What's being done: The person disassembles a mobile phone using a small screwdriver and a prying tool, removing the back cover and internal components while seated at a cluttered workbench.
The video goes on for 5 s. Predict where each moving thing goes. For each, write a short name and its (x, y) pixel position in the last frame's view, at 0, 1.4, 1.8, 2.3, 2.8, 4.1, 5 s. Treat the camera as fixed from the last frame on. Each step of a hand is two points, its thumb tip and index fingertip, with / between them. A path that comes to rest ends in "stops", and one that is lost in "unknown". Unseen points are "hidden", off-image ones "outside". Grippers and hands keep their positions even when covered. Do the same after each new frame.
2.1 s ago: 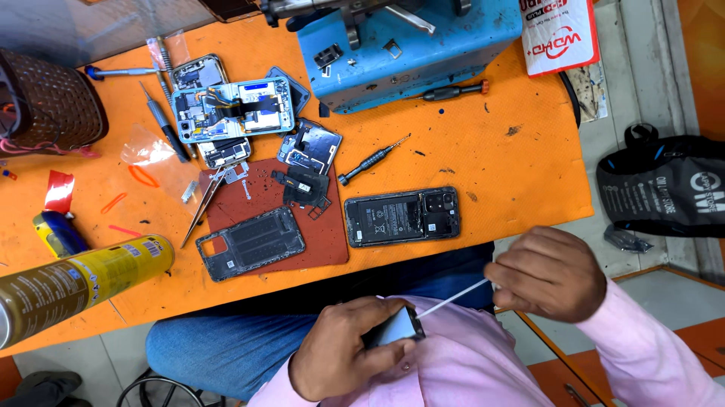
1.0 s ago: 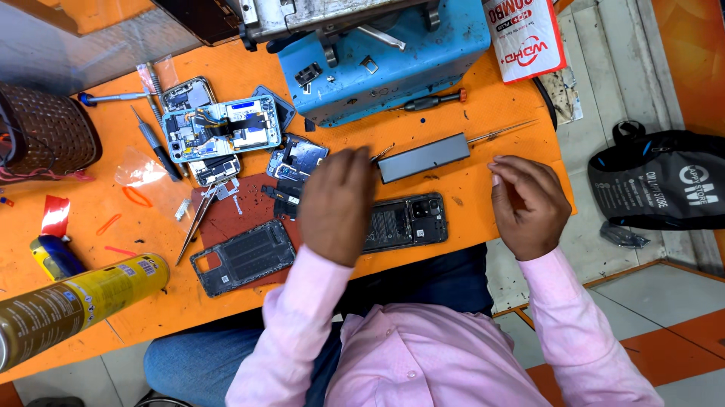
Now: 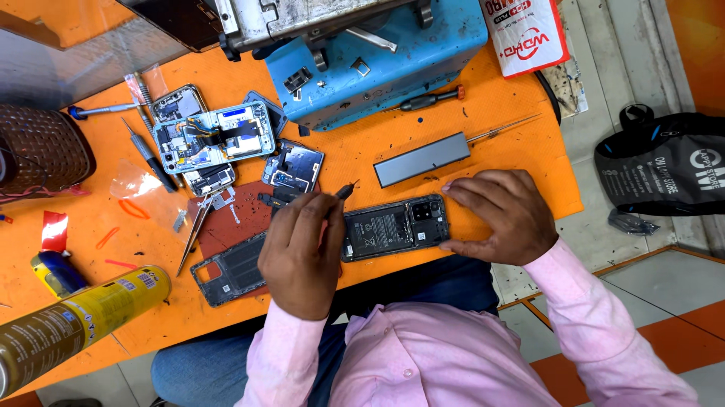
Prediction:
gray rectangular tool with thin metal rod: (423, 159) (423, 159) (423, 159) (423, 159) (423, 159) (423, 159) (437, 174)
small black precision screwdriver: (341, 196) hidden (453, 246) (454, 244) (455, 241) (369, 154) (366, 147)
left hand: (337, 206)/(330, 199) (454, 250)/(466, 232) (461, 263)/(476, 254) (461, 254)/(470, 242) (466, 257)/(479, 245) (378, 159)/(367, 144) (454, 197)/(431, 154)
right hand: (443, 241)/(449, 187) (451, 246)/(447, 193) (451, 240)/(446, 193) (450, 239)/(443, 192) (463, 242)/(444, 191) (448, 251)/(443, 194) (446, 252)/(443, 192)

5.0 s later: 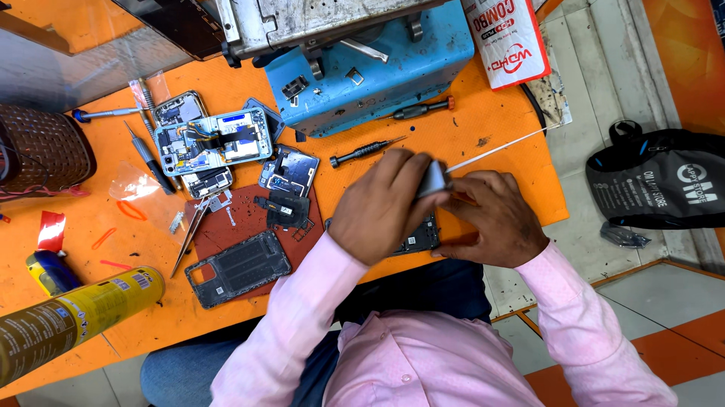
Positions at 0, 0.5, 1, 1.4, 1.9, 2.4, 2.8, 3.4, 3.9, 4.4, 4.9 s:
gray rectangular tool with thin metal rod: (428, 181) (322, 287) (296, 313) (335, 314) (356, 290) (359, 290) stops
black phone with exposed battery: (406, 237) (373, 231) (372, 227) (388, 228) stops
left hand: (443, 202)/(423, 161) (325, 288)/(320, 271) (300, 315)/(287, 293) (345, 317)/(328, 293) (369, 292)/(348, 280) (372, 291)/(351, 278) stops
right hand: (437, 257)/(435, 198) (400, 270)/(390, 210) (368, 260)/(337, 243) (414, 283)/(371, 262) (387, 231)/(401, 179) (391, 230)/(404, 178) stops

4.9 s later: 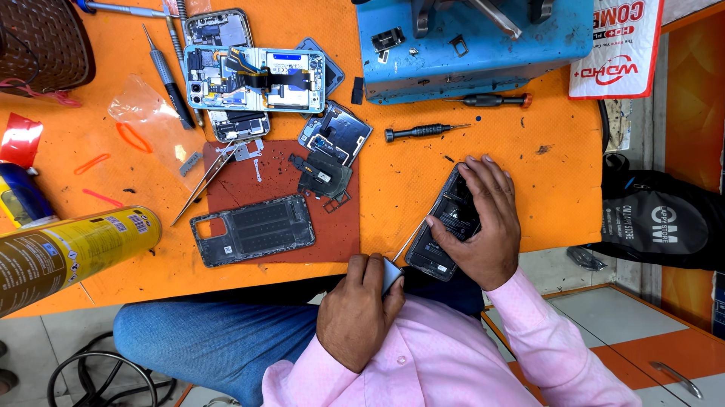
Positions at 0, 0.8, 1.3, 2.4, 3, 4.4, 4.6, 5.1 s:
gray rectangular tool with thin metal rod: (386, 278) (401, 261) (405, 258) (411, 251) (412, 250) (415, 246) stops
left hand: (403, 283)/(379, 262) (419, 265)/(392, 255) (423, 262)/(395, 252) (429, 255)/(402, 247) (429, 254)/(400, 246) (431, 250)/(404, 243) stops
right hand: (432, 218)/(463, 166) (437, 216)/(476, 161) (439, 211)/(477, 162) (440, 207)/(477, 161) stops

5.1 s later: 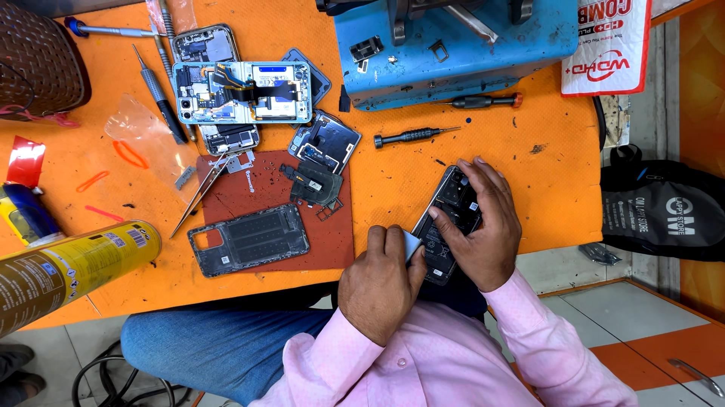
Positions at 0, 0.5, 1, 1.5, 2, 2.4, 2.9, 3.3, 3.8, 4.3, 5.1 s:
gray rectangular tool with thin metal rod: (409, 249) (402, 248) (341, 297) (331, 314) (339, 322) (352, 345) (330, 333) (357, 307) (358, 306) (360, 305) (369, 295)
black phone with exposed battery: (449, 224) (448, 224) (440, 225) (413, 239) (440, 228) (443, 225) (443, 225) (446, 224) stops
left hand: (425, 252)/(395, 245) (419, 251)/(392, 241) (349, 295)/(329, 272) (341, 314)/(321, 288) (352, 326)/(331, 298) (365, 358)/(357, 320) (343, 337)/(329, 314) (369, 309)/(352, 289) (373, 308)/(351, 291) (374, 308)/(351, 290) (384, 294)/(358, 286)
right hand: (432, 208)/(465, 162) (430, 211)/(469, 163) (412, 231)/(456, 171) (413, 267)/(384, 215) (449, 259)/(412, 215) (432, 298)/(417, 289) (465, 261)/(471, 246) (395, 247)/(405, 191) (397, 240)/(407, 185) stops

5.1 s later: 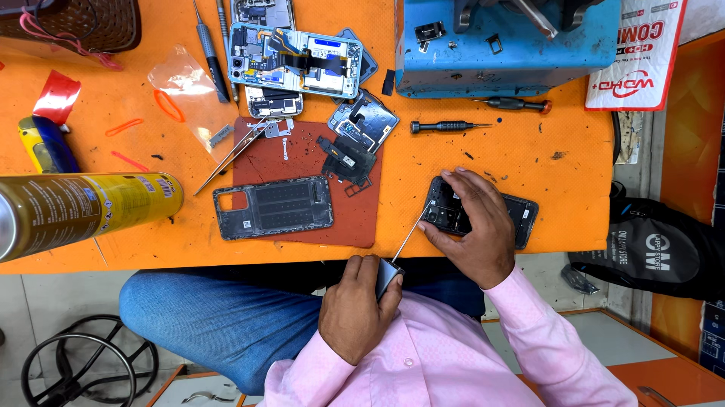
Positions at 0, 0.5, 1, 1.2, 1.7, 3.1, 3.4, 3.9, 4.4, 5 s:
gray rectangular tool with thin metal rod: (385, 279) (386, 278) (387, 276) (388, 275) (391, 272) (395, 265) (398, 258) (388, 272) (378, 288) (379, 289)
left hand: (401, 279)/(375, 269) (402, 279)/(375, 269) (403, 275)/(375, 268) (403, 274)/(376, 265) (406, 271)/(380, 266) (412, 264)/(385, 256) (413, 257)/(387, 250) (404, 270)/(378, 265) (393, 289)/(372, 275) (393, 289)/(373, 274)

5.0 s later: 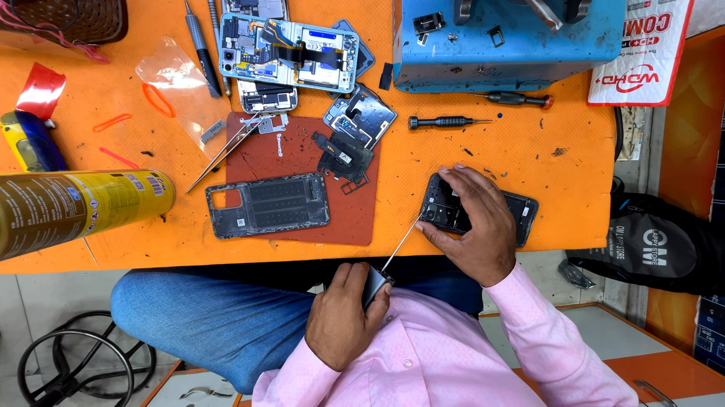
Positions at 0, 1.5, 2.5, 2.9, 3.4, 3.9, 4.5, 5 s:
gray rectangular tool with thin metal rod: (374, 287) (369, 291) (368, 292) (367, 290) (370, 286) (375, 282) (377, 274) (361, 262)
left hand: (389, 288)/(368, 272) (381, 293)/(363, 272) (383, 294)/(364, 267) (380, 293)/(362, 267) (385, 291)/(363, 268) (391, 288)/(367, 268) (394, 280)/(369, 262) (375, 273)/(355, 251)

